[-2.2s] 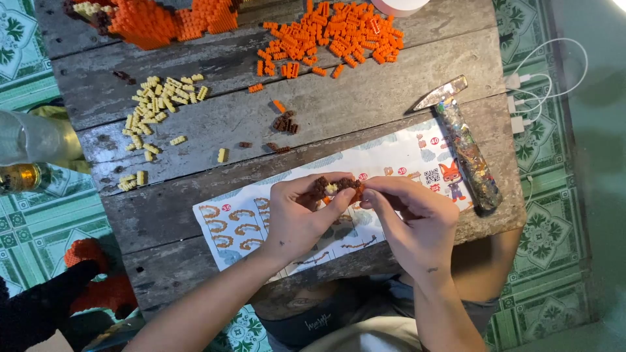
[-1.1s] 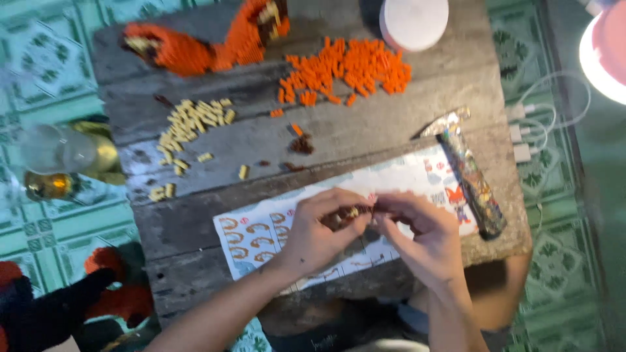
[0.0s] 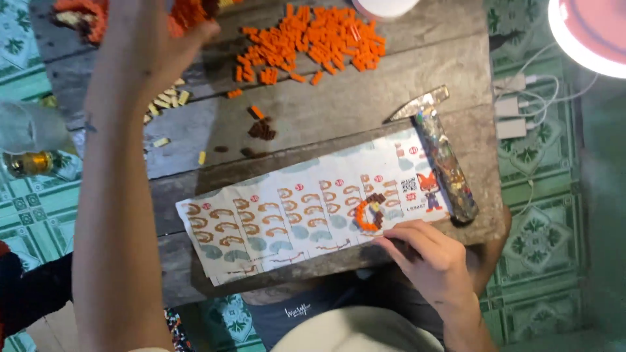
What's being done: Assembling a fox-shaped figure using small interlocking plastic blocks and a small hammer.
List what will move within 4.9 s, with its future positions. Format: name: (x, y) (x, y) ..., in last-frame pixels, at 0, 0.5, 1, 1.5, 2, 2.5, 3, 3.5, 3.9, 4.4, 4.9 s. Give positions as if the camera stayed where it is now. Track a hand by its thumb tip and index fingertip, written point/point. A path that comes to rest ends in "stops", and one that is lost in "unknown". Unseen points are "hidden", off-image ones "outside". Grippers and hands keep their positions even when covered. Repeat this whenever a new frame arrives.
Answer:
orange block fox ears: (144, 37) (141, 48) (230, 240) (272, 230) (277, 225) (272, 228) stops
small brown and orange block ear tip: (370, 213) (370, 214) (372, 217) (375, 222) (379, 235) (351, 232) (349, 233) (346, 232) (349, 230) hidden hidden
small hammer with speckled handle: (441, 154) (441, 154) (441, 154) (441, 154) (441, 154) (441, 154) (441, 154) (441, 154) (442, 150) (425, 255) (403, 265)
right hand: (377, 241)/(385, 236) (377, 227)/(376, 216) (398, 219)/(393, 206) (396, 224)/(395, 211) (398, 235)/(403, 237) (364, 241)/(368, 237) (361, 239)/(366, 235) (354, 233)/(353, 233) (432, 177)/(457, 146) (445, 292)/(439, 266) (419, 288)/(408, 274)

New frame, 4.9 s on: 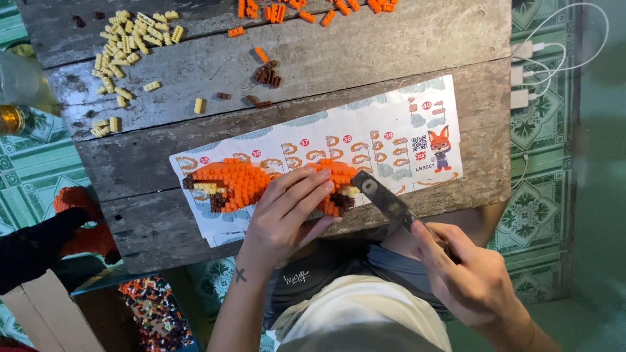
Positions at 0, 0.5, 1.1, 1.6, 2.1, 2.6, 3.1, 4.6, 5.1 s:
small hammer with speckled handle: (411, 221) (382, 219) (370, 234) (375, 244) (379, 246) (411, 256) (396, 225) (402, 242) (405, 243)
left hand: (339, 214)/(332, 184) (339, 220)/(315, 174) (333, 216)/(315, 174) (333, 213)/(316, 174) (335, 211)/(316, 175) (337, 215)/(322, 179) (336, 213)/(324, 179) (342, 216)/(333, 182) (339, 218)/(333, 181)
right hand: (425, 245)/(417, 228) (400, 244)/(388, 224) (392, 256)/(380, 240) (395, 263)/(386, 253) (398, 269)/(393, 254) (411, 281)/(422, 266) (415, 257)/(412, 238) (416, 257)/(411, 243) (422, 261)/(413, 246)

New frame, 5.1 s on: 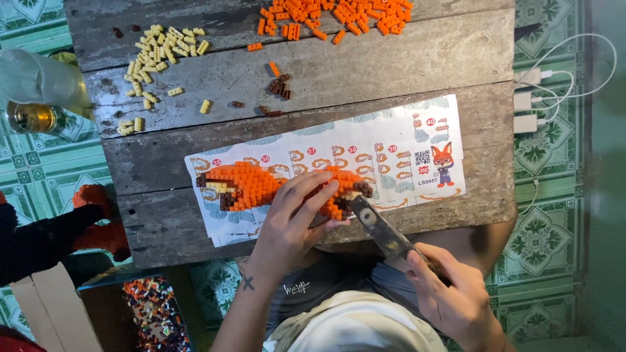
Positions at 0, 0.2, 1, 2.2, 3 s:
orange block fox ears: (278, 185) (278, 185) (291, 194) (301, 193) (301, 193)
small hammer with speckled handle: (401, 246) (409, 232) (468, 160) (455, 107) (455, 107)
pile of orange blocks: (335, 15) (335, 15) (335, 15) outside outside
pile of pale yellow blocks: (156, 57) (156, 57) (156, 57) (278, 31) outside
small pile of brown blocks: (280, 88) (280, 88) (280, 88) hidden (308, 49)
left hand: (340, 222)/(336, 185) (344, 219)/(335, 185) (308, 236)/(304, 197) (313, 68)/outside outside
right hand: (421, 271)/(411, 255) (427, 269)/(426, 249) (461, 182)/(467, 155) (318, 33)/outside (313, 86)/(287, 56)

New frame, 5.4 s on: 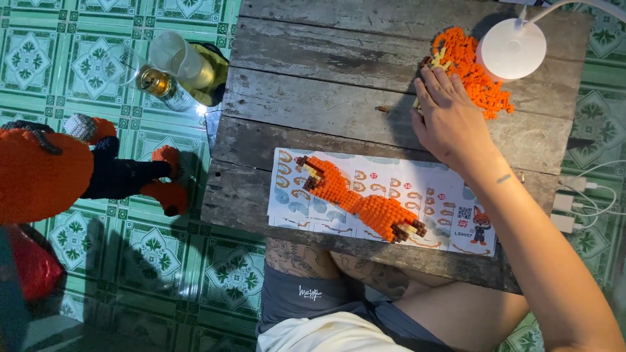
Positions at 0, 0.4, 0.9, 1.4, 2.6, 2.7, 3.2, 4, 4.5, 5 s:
orange block fox ears: (358, 203) (358, 203) (358, 203) (358, 203) (358, 203) (354, 197) (296, 143) (292, 125) stops
small hammer with speckled handle: (509, 170) (509, 170) (509, 170) (509, 170) (509, 170) (508, 179) (500, 217) (501, 214) (504, 217) (508, 217)
cardboard box of mixed blocks: hidden hidden hidden outside (292, 58) stops
pile of orange blocks: (471, 74) (471, 74) (470, 75) (473, 98) stops
pile of pale yellow blocks: (438, 65) (436, 64) (435, 64) (436, 96) stops
right hand: (411, 110)/(417, 79) (410, 110)/(414, 80) (408, 113)/(412, 81) (388, 114)/(390, 108) (456, 126)/(454, 118) (464, 182)/(463, 166) (483, 231)/(485, 215) (485, 242)/(487, 214) (498, 246)/(494, 225) (501, 242)/(499, 228)

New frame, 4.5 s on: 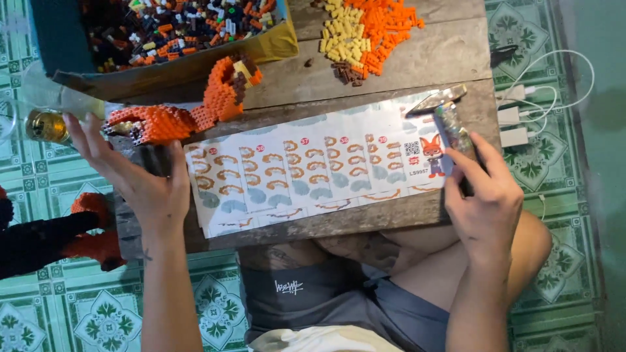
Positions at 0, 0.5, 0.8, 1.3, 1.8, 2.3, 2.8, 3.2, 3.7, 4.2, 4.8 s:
orange block fox ears: (191, 117) (191, 117) (191, 117) (191, 117) (191, 117) (198, 115) (256, 160) (330, 225) stops
left hand: (170, 134)/(96, 118) (249, 196)/(236, 158) (238, 200)/(233, 161) (229, 202)/(224, 168) (141, 150)/(71, 137) (164, 137)/(126, 105) (204, 189)/(159, 146) (285, 227)/(269, 191) (287, 231)/(273, 192) (281, 221)/(272, 186) (283, 232)/(273, 194)
right hand: (461, 172)/(449, 150) (463, 167)/(455, 151) (466, 158)/(455, 141) (456, 159)/(456, 143) (403, 182)/(401, 164) (404, 177)/(401, 165) (407, 175)/(402, 164) (433, 205)/(404, 164) (416, 198)/(407, 166) (429, 177)/(412, 170) (406, 225)/(411, 190)

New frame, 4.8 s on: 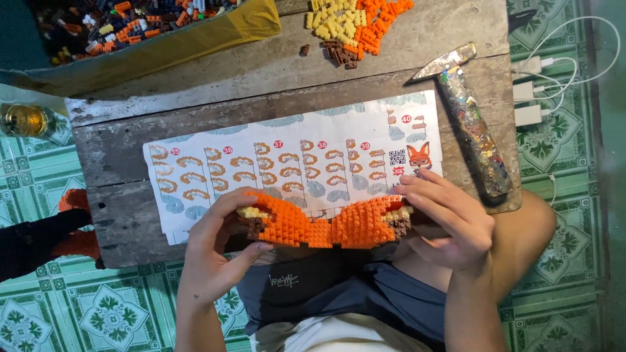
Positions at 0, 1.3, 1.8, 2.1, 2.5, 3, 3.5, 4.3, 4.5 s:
orange block fox ears: (321, 230) (288, 200) (285, 205) (285, 201) (285, 201) (285, 205) (294, 171) (287, 174) (246, 153)
left hand: (270, 241)/(258, 200) (212, 175)/(224, 146) (210, 177)/(222, 149) (213, 176)/(223, 148) (212, 178)/(221, 149) (213, 189)/(214, 158) (245, 190)/(229, 152) (252, 194)/(233, 149) (202, 177)/(176, 128)
right hand: (403, 234)/(409, 195) (372, 186)/(367, 177) (366, 194)/(364, 182) (364, 190)/(362, 179) (363, 185)/(361, 178) (373, 205)/(388, 177) (384, 171)/(373, 158) (349, 199)/(348, 164) (361, 192)/(358, 148)

